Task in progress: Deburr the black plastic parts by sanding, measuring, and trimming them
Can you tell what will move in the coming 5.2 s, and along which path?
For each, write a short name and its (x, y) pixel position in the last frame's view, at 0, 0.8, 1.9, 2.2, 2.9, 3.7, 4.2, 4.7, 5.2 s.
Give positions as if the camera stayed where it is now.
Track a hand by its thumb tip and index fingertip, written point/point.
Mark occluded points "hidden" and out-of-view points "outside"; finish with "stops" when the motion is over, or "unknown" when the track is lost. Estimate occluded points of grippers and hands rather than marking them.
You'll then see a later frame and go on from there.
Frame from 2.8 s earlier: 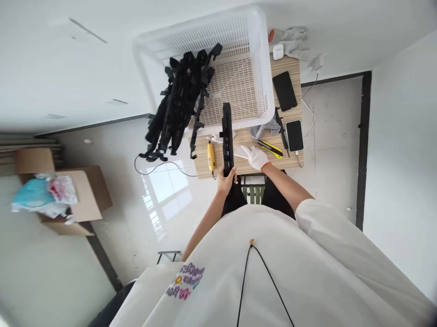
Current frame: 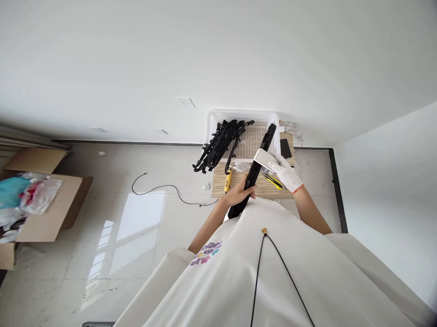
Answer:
long black plastic part: (255, 169) (256, 175) (248, 181) (249, 185) (257, 179) (262, 180) (252, 177) (262, 183) (250, 187)
white and gray sanding block: (266, 160) (268, 161) (265, 172) (266, 172) (278, 165) (267, 168) (270, 170) (269, 168) (278, 178)
left hand: (259, 188)/(254, 183) (260, 190)/(257, 186) (253, 198)/(247, 192) (255, 201)/(251, 194) (262, 197)/(258, 186) (262, 198)/(258, 186) (260, 198)/(254, 182) (262, 203)/(260, 192) (253, 200)/(249, 194)
right hand: (268, 162)/(266, 154) (271, 160)/(274, 157) (269, 171)/(270, 167) (265, 169)/(270, 164) (280, 162)/(284, 160) (272, 169)/(273, 168) (265, 175)/(268, 170) (271, 171)/(276, 165) (288, 174)/(287, 172)

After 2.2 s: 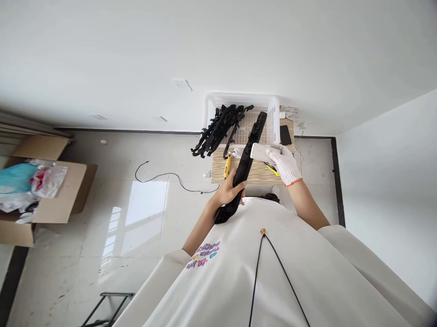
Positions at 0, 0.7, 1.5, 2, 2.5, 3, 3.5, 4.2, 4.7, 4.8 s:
long black plastic part: (244, 166) (253, 159) (258, 161) (248, 157) (258, 164) (246, 169) (240, 168) (252, 166) (245, 164) (256, 167)
white and gray sanding block: (263, 153) (275, 146) (263, 149) (266, 151) (265, 149) (275, 159) (266, 153) (255, 151) (264, 147) (257, 151)
left hand: (250, 181)/(247, 175) (257, 176)/(255, 167) (257, 178)/(254, 168) (255, 178)/(250, 163) (257, 182)/(256, 174) (249, 180)/(246, 176) (245, 178)/(242, 171) (252, 181)/(251, 170) (250, 181)/(250, 170) (254, 184)/(253, 174)
right hand: (262, 150)/(267, 147) (276, 142)/(281, 141) (268, 149)/(269, 150) (260, 155)/(264, 152) (267, 151)/(273, 147) (284, 155)/(284, 155) (276, 157)/(276, 154) (268, 153)/(273, 149) stops

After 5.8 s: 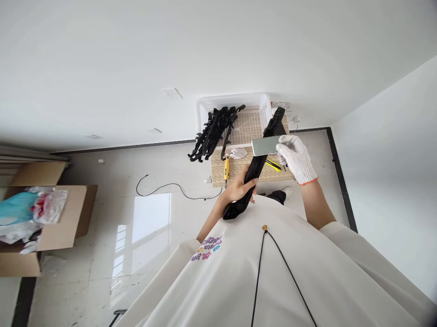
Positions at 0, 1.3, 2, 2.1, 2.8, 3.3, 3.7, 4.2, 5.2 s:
long black plastic part: (258, 163) (246, 160) (234, 144) (234, 143) (227, 146) (232, 150) (232, 152) (235, 158) (241, 159)
white and gray sanding block: (266, 145) (260, 145) (246, 158) (243, 160) (247, 160) (248, 153) (245, 155) (245, 164) (252, 166)
left hand: (261, 179)/(257, 173) (247, 178)/(245, 164) (238, 171)/(234, 151) (237, 170)/(232, 150) (236, 172)/(230, 151) (236, 173)/(232, 155) (236, 174)/(232, 156) (239, 174)/(234, 164) (246, 172)/(243, 170)
right hand: (273, 147)/(277, 144) (266, 152)/(271, 137) (249, 149)/(261, 155) (247, 150)/(261, 155) (246, 152)/(261, 158) (261, 154)/(257, 149) (257, 156)/(261, 151) (254, 163)/(256, 160) (259, 165)/(260, 164)

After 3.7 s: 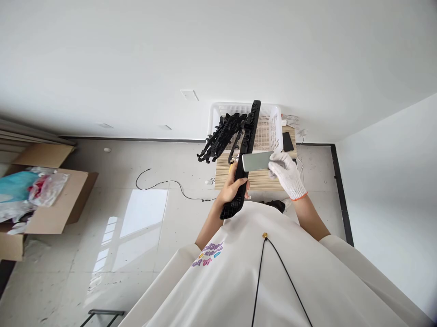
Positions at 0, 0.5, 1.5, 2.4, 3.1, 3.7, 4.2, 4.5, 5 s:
long black plastic part: (244, 157) (244, 163) (248, 165) (250, 175) (248, 164) (243, 165) (245, 163) stops
white and gray sanding block: (257, 161) (254, 170) (259, 173) (263, 174) (266, 183) (263, 180) stops
left hand: (247, 178)/(243, 161) (247, 178)/(242, 169) (252, 178)/(249, 176) (254, 182)/(251, 184) (252, 177)/(250, 180) stops
right hand: (270, 163)/(273, 159) (263, 169)/(264, 168) (266, 173)/(267, 172) (270, 173)/(272, 172) (269, 177)/(270, 178) (268, 178)/(267, 177) stops

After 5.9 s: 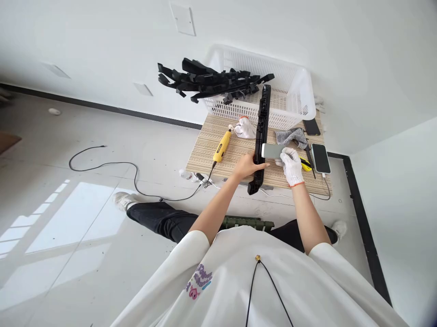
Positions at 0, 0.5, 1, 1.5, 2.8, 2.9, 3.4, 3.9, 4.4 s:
long black plastic part: (261, 140) (261, 138) (261, 134) (259, 138) (259, 138) (259, 138) (258, 137) (257, 132) (254, 128)
left hand: (269, 164)/(261, 159) (269, 163)/(260, 160) (269, 163)/(259, 160) (268, 164)/(258, 160) (268, 164)/(261, 155) (268, 165)/(260, 157) (268, 163)/(260, 155) (265, 157)/(254, 158) (263, 155)/(253, 161)
right hand: (280, 154)/(283, 152) (280, 155)/(284, 152) (281, 152)/(285, 151) (279, 154)/(283, 153) (276, 157)/(278, 155) (278, 156)/(280, 153) (279, 153)/(282, 156) (271, 151)/(274, 156) (274, 150)/(276, 160)

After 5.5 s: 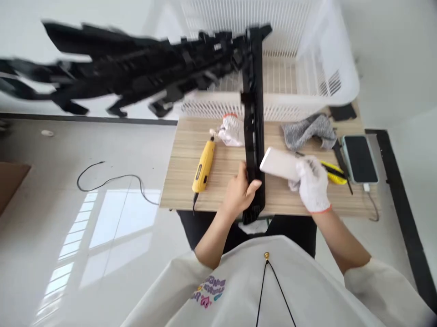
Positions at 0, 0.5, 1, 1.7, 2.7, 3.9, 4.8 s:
long black plastic part: (254, 127) (259, 141) (260, 153) (265, 168) (285, 108) (277, 105) (275, 108)
white and gray sanding block: (281, 164) (280, 161) (280, 174) (258, 174) (278, 102) (268, 191) (285, 210)
left hand: (262, 177)/(253, 167) (261, 176)/(258, 167) (251, 180)/(254, 180) (266, 184)/(266, 173) (269, 189)/(262, 178) (266, 197)/(263, 178) (265, 196)/(260, 181)
right hand: (298, 160)/(297, 168) (290, 166)/(294, 153) (291, 172)/(287, 151) (273, 170)/(277, 165) (302, 89)/(305, 94) (275, 182)/(281, 178) (315, 214)/(297, 194)

